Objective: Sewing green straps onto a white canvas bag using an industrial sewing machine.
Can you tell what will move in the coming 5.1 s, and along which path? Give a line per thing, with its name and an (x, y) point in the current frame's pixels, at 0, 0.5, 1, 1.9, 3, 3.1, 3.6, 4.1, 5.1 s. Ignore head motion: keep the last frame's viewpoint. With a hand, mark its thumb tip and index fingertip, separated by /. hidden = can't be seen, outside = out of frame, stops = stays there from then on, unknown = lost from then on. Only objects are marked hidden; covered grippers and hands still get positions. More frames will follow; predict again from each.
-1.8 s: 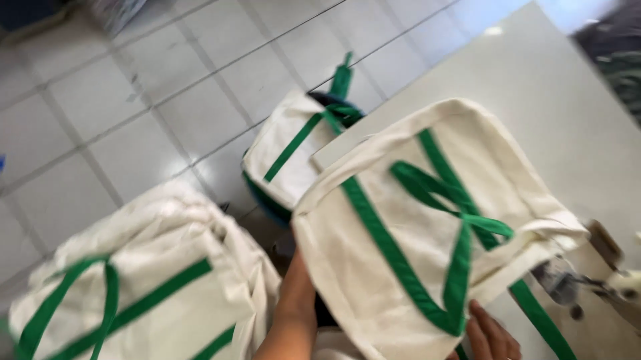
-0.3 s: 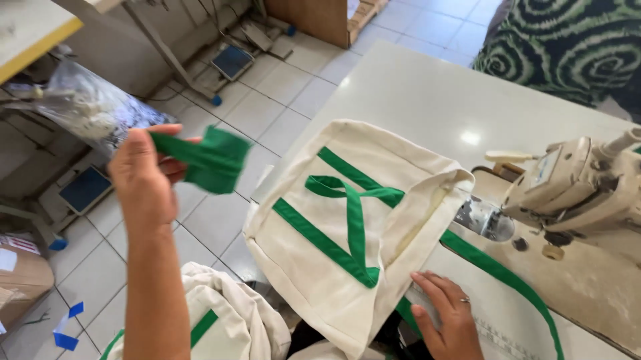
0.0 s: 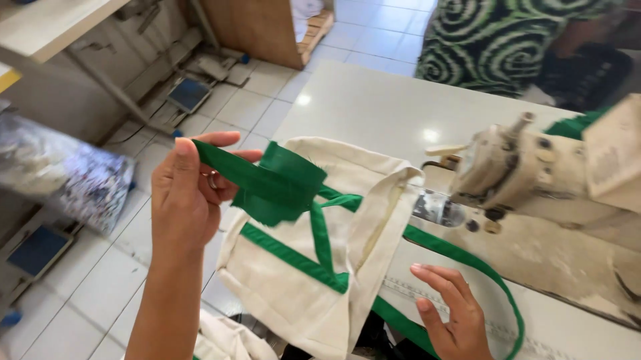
green fabric strip: (272, 182) (437, 308) (478, 308) (477, 327) (486, 344) (486, 350) (486, 351) (484, 348) outside
large black scissors: hidden outside outside outside outside outside outside (545, 327) outside
left hand: (181, 141)/(238, 140) (444, 267)/(461, 212) (484, 277)/(483, 246) (496, 279)/(487, 281) (486, 268)/(485, 273) (486, 269)/(484, 275) (490, 273)/(487, 278) (488, 274)/(485, 280) outside
right hand: (422, 296)/(414, 269) (472, 284)/(468, 257) (490, 294)/(493, 263) (497, 295)/(483, 283) outside outside (526, 357)/(539, 358) (521, 309)/(536, 316) outside

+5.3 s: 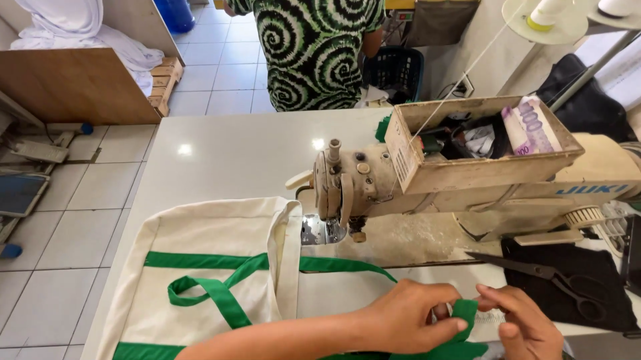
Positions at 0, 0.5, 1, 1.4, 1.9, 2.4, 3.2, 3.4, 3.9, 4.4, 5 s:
white canvas bag with green handles: (205, 285) (205, 285) (205, 285) (205, 285) (205, 285) (205, 285) (186, 316) (183, 320) (204, 315) stops
green fabric strip: (459, 335) (467, 338) (462, 341) (532, 332) hidden hidden (276, 330) (272, 327) (276, 322) (276, 315) (281, 310)
green fabric strip: hidden hidden hidden (454, 264) (444, 252) (438, 251) stops
left hand: (463, 324)/(443, 318) (475, 308)/(475, 310) (479, 297)/(480, 305) (408, 211)/(410, 213) (414, 208)/(419, 207) (365, 320)/(363, 304) (267, 304)/(265, 290) (255, 297)/(258, 290) (250, 261)/(253, 252) (261, 261)/(258, 267) (262, 270)/(262, 263)
right hand: (506, 319)/(485, 287) (488, 313)/(486, 303) (497, 303)/(492, 306) (549, 288)/(541, 284) (630, 300)/(598, 310) unknown

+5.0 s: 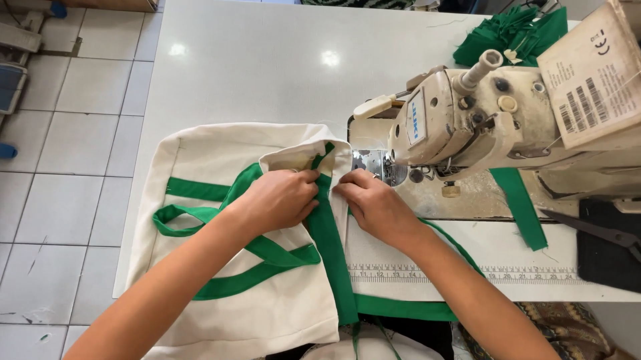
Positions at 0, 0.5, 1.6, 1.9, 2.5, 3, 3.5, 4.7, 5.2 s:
white canvas bag with green handles: (245, 240) (242, 232) (246, 222) (246, 218) (269, 214) (314, 224) (320, 212) (316, 215) (312, 211)
green fabric strip: (330, 248) (331, 244) (336, 237) (334, 239) (353, 241) (398, 240) (406, 234) (402, 234) (398, 229)
left hand: (310, 204)/(309, 196) (316, 200)/(323, 188) (326, 199)/(342, 188) (324, 202)/(339, 192) (342, 181)/(358, 150) (372, 177)/(385, 137) (367, 173)/(380, 153) (376, 196)/(388, 180) (376, 192)/(389, 173)
right hand: (346, 195)/(337, 193) (344, 191)/(334, 196) (344, 184)/(337, 178) (344, 186)/(335, 179) (351, 197)/(347, 178) (395, 193)/(383, 179) (401, 179)/(384, 166) (405, 178)/(408, 177) (614, 205)/(625, 191)

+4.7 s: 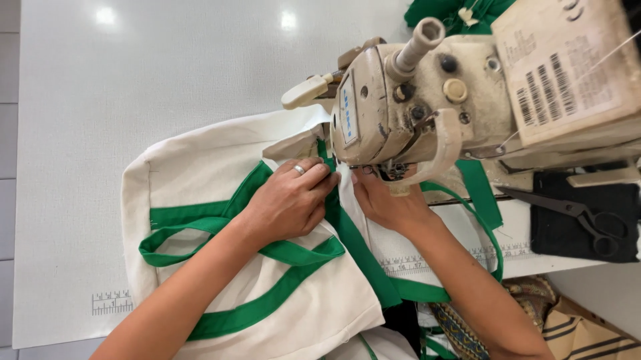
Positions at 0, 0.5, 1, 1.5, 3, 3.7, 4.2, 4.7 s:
white canvas bag with green handles: (250, 235) (246, 231) (243, 239) (246, 253) (247, 248) (252, 251) (252, 254) (247, 253)
green fabric strip: (356, 240) (350, 236) (351, 247) (344, 247) (344, 261) stops
left hand: (325, 199)/(337, 180) (323, 195)/(337, 172) (325, 205)/(334, 186) (330, 280)/(299, 286) (372, 296)/(350, 296) (364, 300)/(361, 302) (362, 303)/(351, 315) outside/(366, 328)
right hand: (355, 177)/(360, 174) (570, 187)/(580, 170) (555, 201)/(576, 180) (355, 293)/(367, 275) (365, 246)/(357, 251) (364, 254)/(367, 257) (365, 284)/(368, 280) (382, 294)/(370, 299)

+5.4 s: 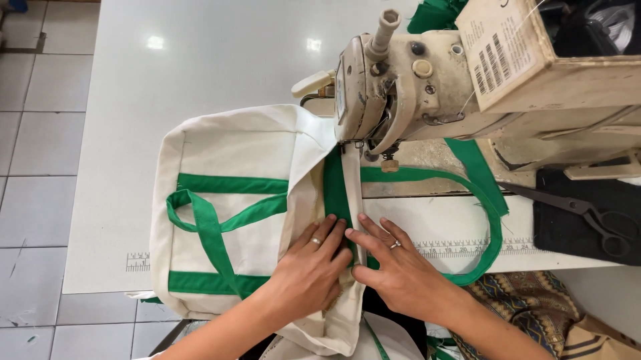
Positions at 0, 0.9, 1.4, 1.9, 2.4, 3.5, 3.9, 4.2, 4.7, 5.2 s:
white canvas bag with green handles: (255, 220) (261, 213) (256, 205) (256, 202) (255, 203) (257, 185) (254, 179) (251, 170) (249, 167) (263, 218)
green fabric strip: (338, 205) (336, 206) (339, 203) (340, 203) (339, 201) (337, 181) (335, 179) (331, 169) (331, 160) (335, 178)
left hand: (337, 274)/(346, 246) (337, 266)/(342, 253) (335, 208)/(336, 173) (336, 203)/(339, 177) (337, 204)/(346, 176) (338, 207)/(340, 185) (329, 207)/(341, 180) (325, 193)/(340, 169) (324, 205)/(325, 185) (347, 346)/(310, 329)
right hand: (375, 266)/(369, 275) (357, 271)/(354, 278) (363, 266)/(367, 271) (364, 263)/(368, 268) (362, 263)/(363, 268) (349, 233)/(356, 233) (348, 231)/(352, 233) (349, 220)/(351, 223) (343, 212)/(346, 214) (351, 211)/(354, 217)

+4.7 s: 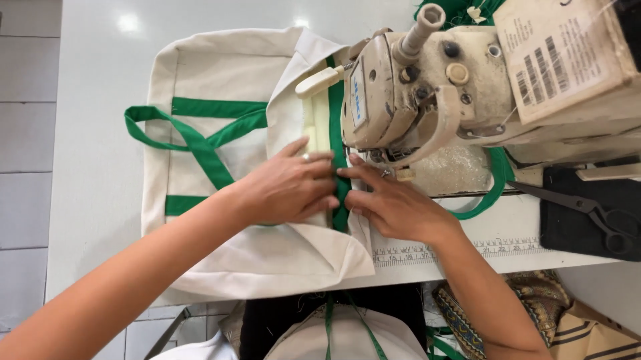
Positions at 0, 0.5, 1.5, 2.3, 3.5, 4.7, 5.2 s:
white canvas bag with green handles: (250, 165) (268, 220) (246, 178) (244, 156) (250, 155) (240, 167) (246, 180)
green fabric strip: (339, 155) (341, 172) stops
large black scissors: (583, 205) (583, 205) (583, 205) (583, 205) (560, 196) (460, 245) (523, 232)
left hand: (333, 204)/(333, 183) (362, 349)/(320, 331) (312, 233)/(316, 224) (324, 224)/(335, 208) (302, 242)/(305, 236) (312, 227)/(307, 227) (83, 212)/(65, 201)
right hand: (353, 210)/(355, 212) (361, 209)/(363, 215) (347, 250)/(349, 244) (353, 239)/(344, 231) (548, 209)/(552, 177) (371, 244)/(352, 233) (498, 233)/(489, 218)

